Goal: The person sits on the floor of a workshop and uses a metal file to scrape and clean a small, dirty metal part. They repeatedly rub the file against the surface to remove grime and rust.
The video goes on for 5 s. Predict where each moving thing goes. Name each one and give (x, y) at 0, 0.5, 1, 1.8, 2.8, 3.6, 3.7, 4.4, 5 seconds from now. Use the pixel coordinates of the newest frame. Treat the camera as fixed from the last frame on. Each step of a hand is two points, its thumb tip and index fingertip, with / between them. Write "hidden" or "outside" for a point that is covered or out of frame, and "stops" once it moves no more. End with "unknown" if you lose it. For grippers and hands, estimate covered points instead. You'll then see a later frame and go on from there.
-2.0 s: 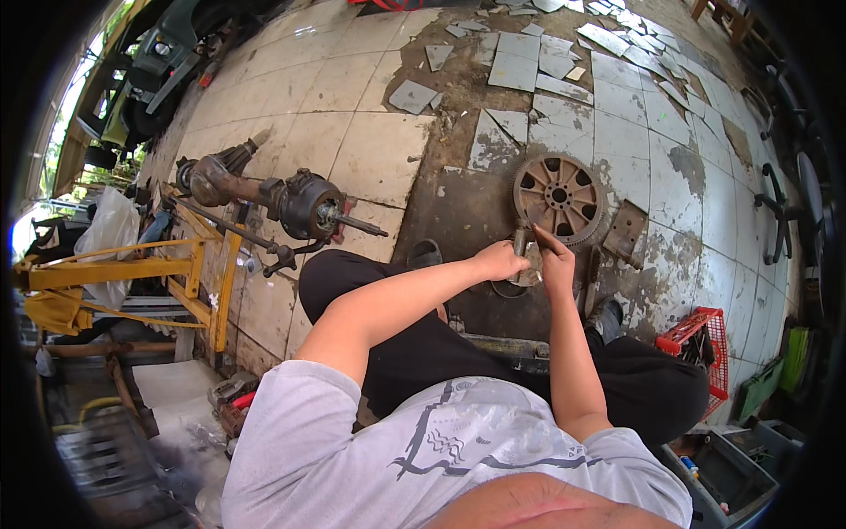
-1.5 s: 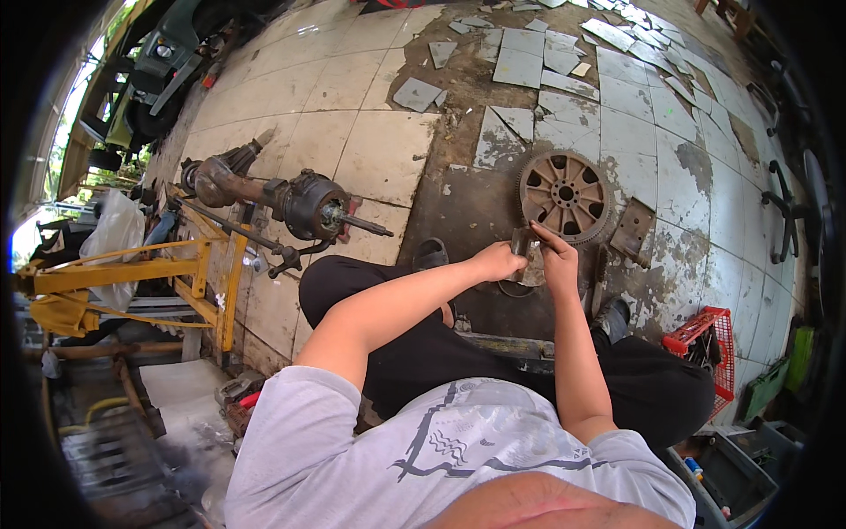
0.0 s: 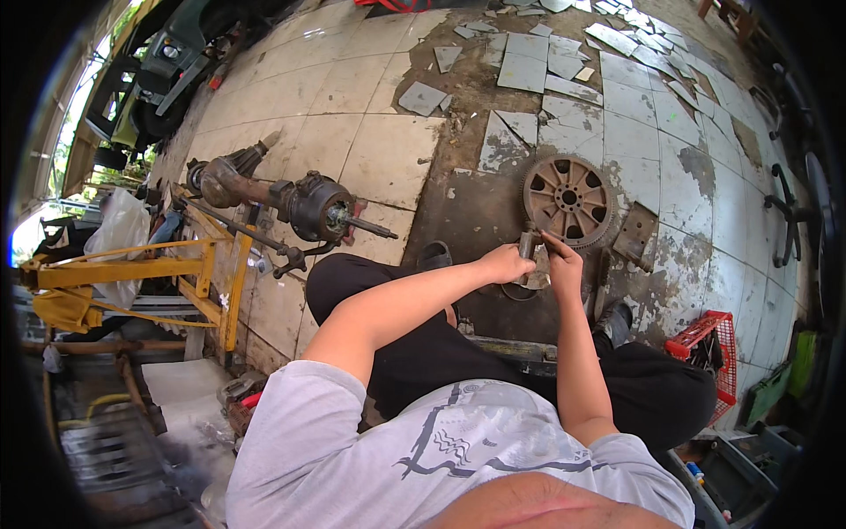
rusty metal bracket: (533, 261) (527, 257) (530, 261) (530, 261) (525, 258) (514, 256) (517, 256) (520, 257) (527, 265)
flat brown abrasive file: (539, 233) (534, 219) (536, 231) (537, 231) (537, 236) (528, 216) (535, 225) (539, 236) (527, 219)
left hand: (530, 268)/(522, 269) (521, 265)/(514, 269) (526, 267)/(520, 270) (525, 266)/(518, 268) (521, 265)/(514, 268) (513, 261)/(509, 270) (514, 260)/(510, 269) (516, 261)/(507, 267) (523, 263)/(513, 267)

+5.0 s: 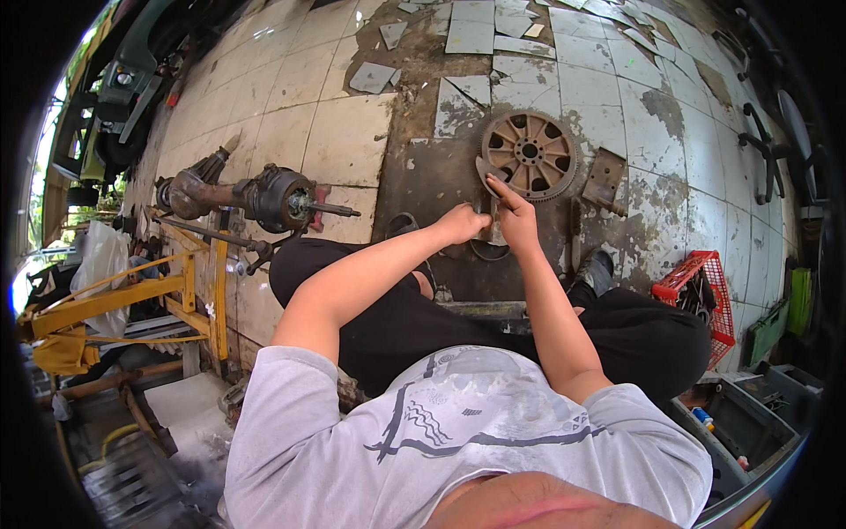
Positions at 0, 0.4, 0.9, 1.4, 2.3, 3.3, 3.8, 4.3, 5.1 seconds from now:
flat brown abrasive file: (486, 176) (508, 194) (487, 174) (506, 180) (490, 172) (495, 180) (503, 191) (506, 193) (499, 184)

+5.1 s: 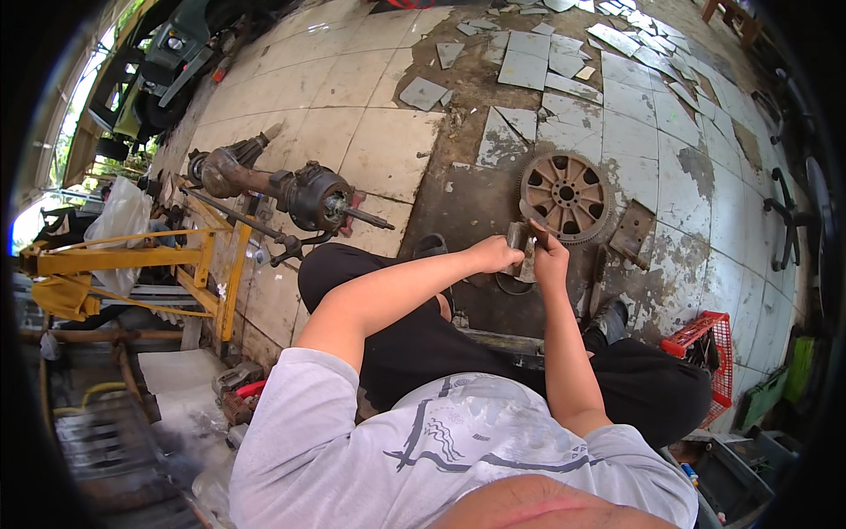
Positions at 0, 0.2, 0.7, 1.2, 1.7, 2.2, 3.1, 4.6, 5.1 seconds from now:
rusty metal bracket: (521, 251) (520, 257) (519, 254) (522, 251) (521, 251) (520, 252) (506, 252) (514, 195) (512, 238)
flat brown abrasive file: (533, 222) (520, 212) (527, 219) (534, 225) (536, 229) (532, 221) (584, 211) (555, 158) (545, 174)
left hand: (517, 259)/(509, 261) (516, 258)/(509, 260) (517, 259)/(510, 263) (518, 258)/(511, 261) (517, 259)/(509, 261) (515, 259)/(508, 260) (487, 245)/(486, 242) (509, 209)/(499, 191) (496, 245)/(496, 222)
right hand: (539, 245)/(530, 221) (537, 237)/(530, 217) (538, 245)/(531, 222) (539, 244)/(532, 222) (539, 246)/(531, 224) (537, 244)/(529, 221) (577, 221)/(578, 207) (588, 192)/(562, 162) (567, 196)/(543, 181)

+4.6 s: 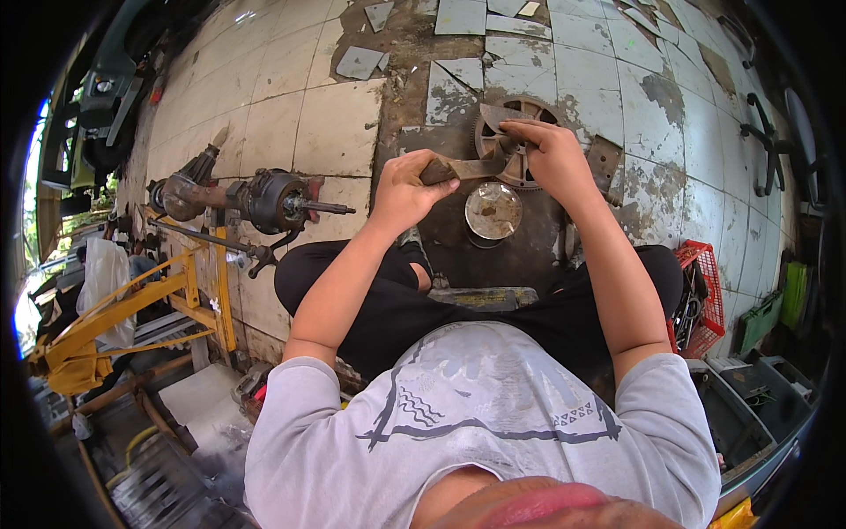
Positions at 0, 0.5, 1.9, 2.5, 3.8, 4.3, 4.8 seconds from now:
rusty metal bracket: (460, 168) (468, 206) (480, 222) (479, 198) (473, 200) stops
flat brown abrasive file: (498, 120) (489, 139) (503, 206) (502, 202) (497, 206) (516, 181) (512, 183)
left hand: (456, 184)/(444, 166) (452, 217)/(449, 192) (469, 231)/(468, 221) (475, 212)/(468, 192) (470, 214)/(461, 199) (452, 236)/(464, 227) (452, 231)/(461, 224)
right hand: (539, 151)/(507, 123) (516, 159)/(490, 146) (516, 221)/(497, 201) (511, 214)/(495, 204) (506, 214)/(495, 206) (527, 191)/(516, 185) (522, 194)/(512, 184)

